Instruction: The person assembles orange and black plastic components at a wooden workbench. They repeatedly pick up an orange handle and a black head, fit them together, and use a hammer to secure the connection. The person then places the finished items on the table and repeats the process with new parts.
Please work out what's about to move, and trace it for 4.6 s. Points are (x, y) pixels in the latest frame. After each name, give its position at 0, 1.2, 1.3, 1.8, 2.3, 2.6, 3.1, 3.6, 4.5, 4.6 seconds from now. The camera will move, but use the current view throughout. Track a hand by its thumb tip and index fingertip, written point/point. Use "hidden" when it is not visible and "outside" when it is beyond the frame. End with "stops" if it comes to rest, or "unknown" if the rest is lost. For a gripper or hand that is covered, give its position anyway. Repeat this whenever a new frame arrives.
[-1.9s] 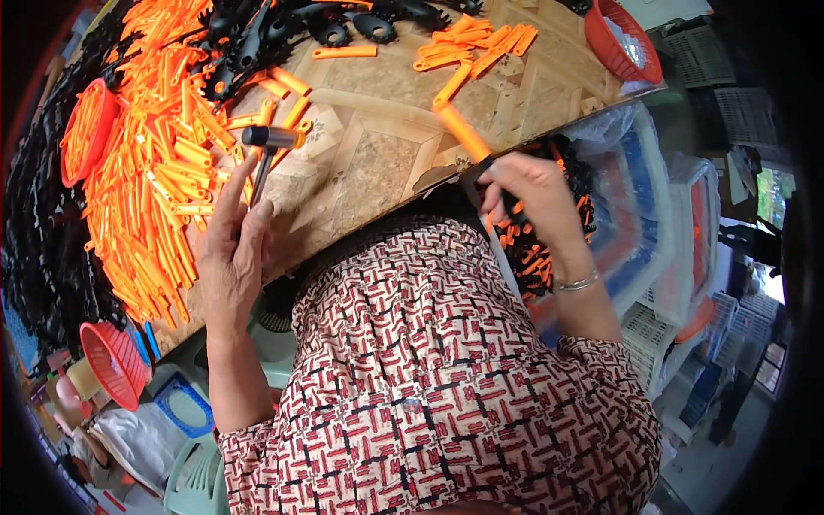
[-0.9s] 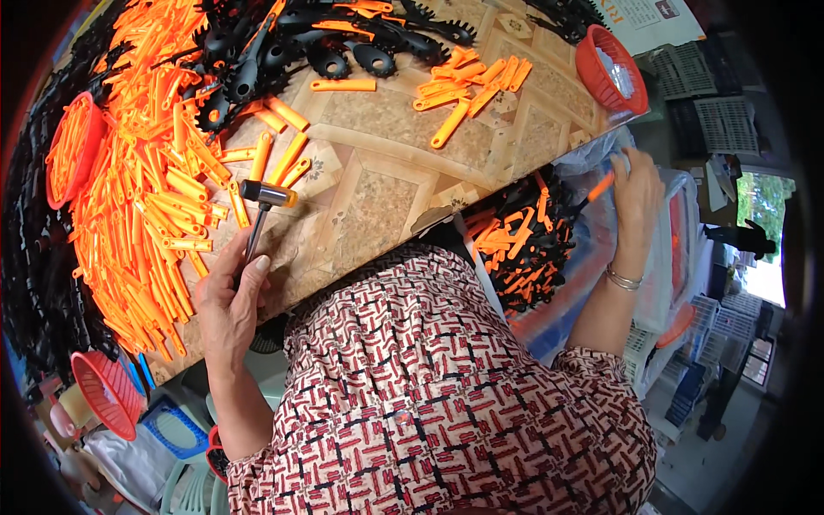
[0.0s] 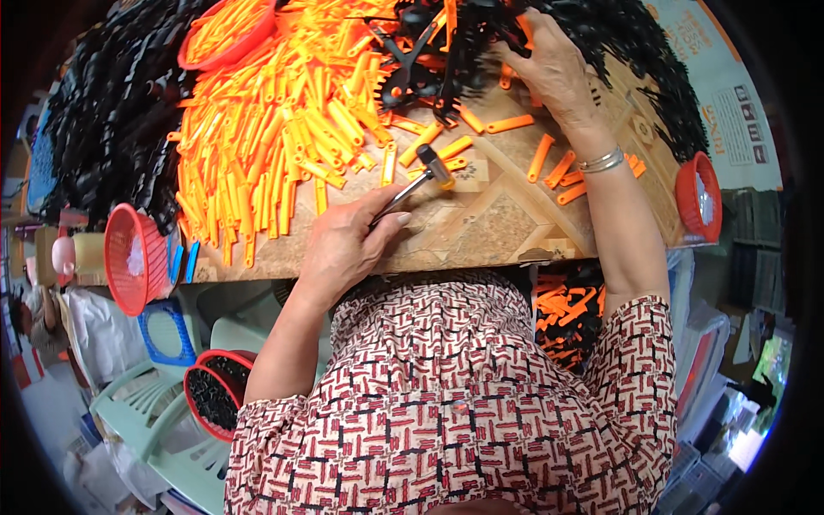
small mallet with black and yellow head: (430, 171) (404, 92) (440, 108) (457, 111) (399, 106) (350, 125) (326, 147) (331, 135) (554, 114) (555, 126)
black plastic utensil head: hidden hidden hidden (525, 237) (502, 246) (523, 218) (482, 211) (478, 222) (561, 211) (562, 214)
orange handle piece: hidden (443, 153) (443, 153) (437, 138) (431, 187) stops
orange handle piece: hidden (430, 163) (430, 163) (436, 162) (404, 164) (387, 188) stops
orange handle piece: hidden hidden hidden hidden hidden hidden (320, 206) (337, 198) (340, 187) (340, 187)
left hand: (403, 219)/(395, 191) (379, 132)/(374, 117) (408, 143)/(405, 129) (424, 143)/(415, 129) (379, 161)/(375, 145) (339, 178)/(333, 161) (312, 195)/(306, 177) (325, 184)/(325, 169) (519, 147)/(507, 128) (517, 154)/(504, 139)
right hand: (511, 46)/(517, 5) outside outside (533, 255)/(519, 245) (505, 258)/(493, 253) (522, 237)/(516, 228) (488, 223)/(488, 204) (484, 232)/(486, 219) (551, 219)/(552, 224) (552, 223)/(553, 226)

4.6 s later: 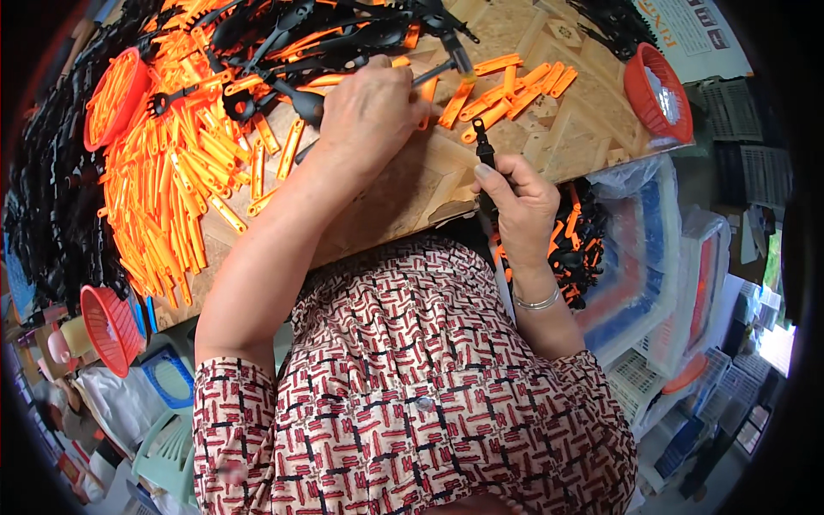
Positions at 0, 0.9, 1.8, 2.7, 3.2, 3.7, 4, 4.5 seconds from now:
small mallet with black and yellow head: (455, 59) (406, 111) (407, 122) (439, 84) (397, 92) (417, 87) (421, 95) (414, 157)
black plastic utensil head: (485, 154) (413, 166) (406, 188) (445, 234) (439, 229) (449, 252) (449, 245) (452, 252)
orange handle piece: (426, 98) (380, 173) (374, 177) (419, 190) hidden hidden hidden hidden
orange handle piece: hidden hidden (377, 154) (389, 143) (415, 194) (424, 192) stops
left hand: (418, 104)/(401, 92) (358, 172)/(349, 150) (357, 173)/(349, 155) (402, 143)/(388, 137) (427, 178)/(406, 176) (440, 169)/(416, 169) (418, 160)/(406, 139) (359, 212)/(380, 171)
right hand: (475, 169)/(479, 172) (422, 179)/(415, 185) (409, 199)/(405, 188) (431, 245)/(456, 258) (425, 231)/(443, 258) (430, 216)/(432, 250) (439, 207)/(434, 248) (437, 220)/(431, 248)

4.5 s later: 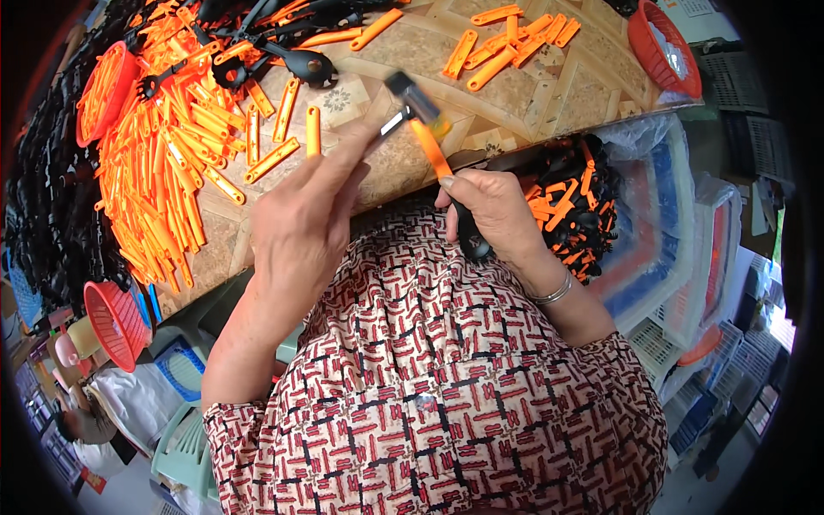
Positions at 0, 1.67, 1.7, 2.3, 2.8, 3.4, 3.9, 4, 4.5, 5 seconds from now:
small mallet with black and yellow head: (413, 107) (222, 78) (215, 82) (180, 95) (203, 76) (261, 75) (291, 87) (294, 92) (322, 107) (314, 88)
black plastic spoon head: (306, 66) (306, 66) (306, 66) (298, 39) (310, 96) (332, 134) (343, 153) (346, 157) (361, 152) (380, 135)
orange handle piece: (460, 53) (260, 123) (258, 125) (223, 130) (226, 145) (262, 155) (283, 167) (285, 170) (299, 167) (308, 153)
left hand: (358, 170)/(377, 123) (275, 133)/(287, 122) (272, 135)/(285, 125) (224, 138)/(233, 134) (244, 145)/(234, 134) (275, 151)/(252, 151) (289, 164)/(273, 156) (289, 166)/(274, 159) (301, 169)/(282, 162) (312, 159)/(298, 156)
right hand: (444, 178)/(440, 209) (297, 127)/(275, 106) (292, 132)/(269, 111) (295, 51)/(309, 33) (316, 97)/(304, 96) (333, 144)/(322, 132) (356, 160)/(342, 150) (357, 163)/(344, 153) (367, 159)/(350, 138) (395, 141)/(386, 128)

